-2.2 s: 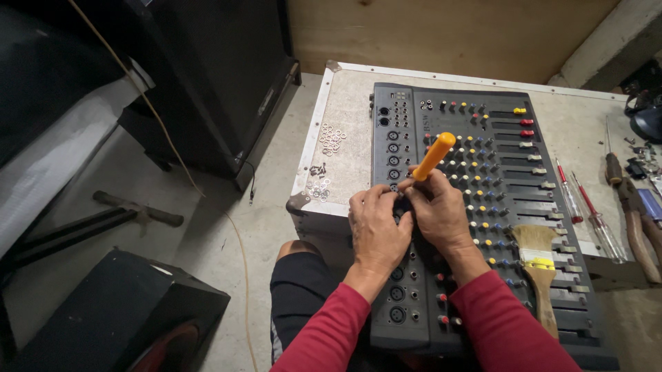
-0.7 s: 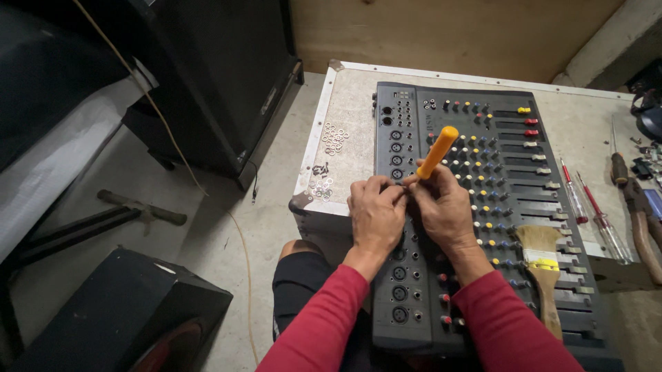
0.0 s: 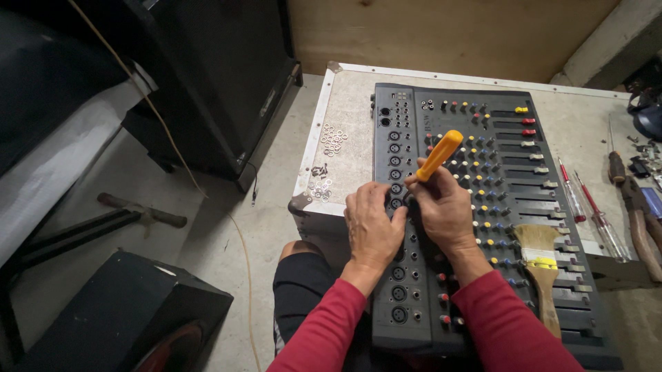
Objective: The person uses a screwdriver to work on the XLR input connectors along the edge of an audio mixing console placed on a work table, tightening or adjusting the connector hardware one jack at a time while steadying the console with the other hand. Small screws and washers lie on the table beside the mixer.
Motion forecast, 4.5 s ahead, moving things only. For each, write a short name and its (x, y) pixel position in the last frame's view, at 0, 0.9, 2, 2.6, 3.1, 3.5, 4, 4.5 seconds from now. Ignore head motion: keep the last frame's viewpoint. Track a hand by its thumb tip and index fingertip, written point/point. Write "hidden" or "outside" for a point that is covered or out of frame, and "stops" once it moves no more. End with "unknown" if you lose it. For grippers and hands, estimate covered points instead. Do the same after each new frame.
orange-handled screwdriver: (433, 162) (429, 170) (423, 172) (426, 158) (426, 166) (426, 168) (430, 164) (426, 171)
left hand: (404, 211)/(388, 185) (404, 212)/(389, 186) (402, 211)/(399, 191) (405, 212)/(401, 193) (404, 212)/(401, 192) (404, 212)/(393, 187) (404, 212)/(394, 187) (404, 211)/(401, 192)

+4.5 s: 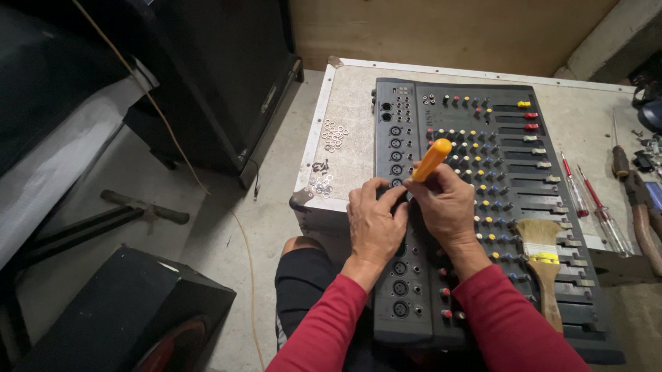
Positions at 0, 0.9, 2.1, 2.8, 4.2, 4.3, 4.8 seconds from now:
orange-handled screwdriver: (427, 166) (427, 161) (426, 158) (427, 155) (432, 153) (432, 153) (431, 159)

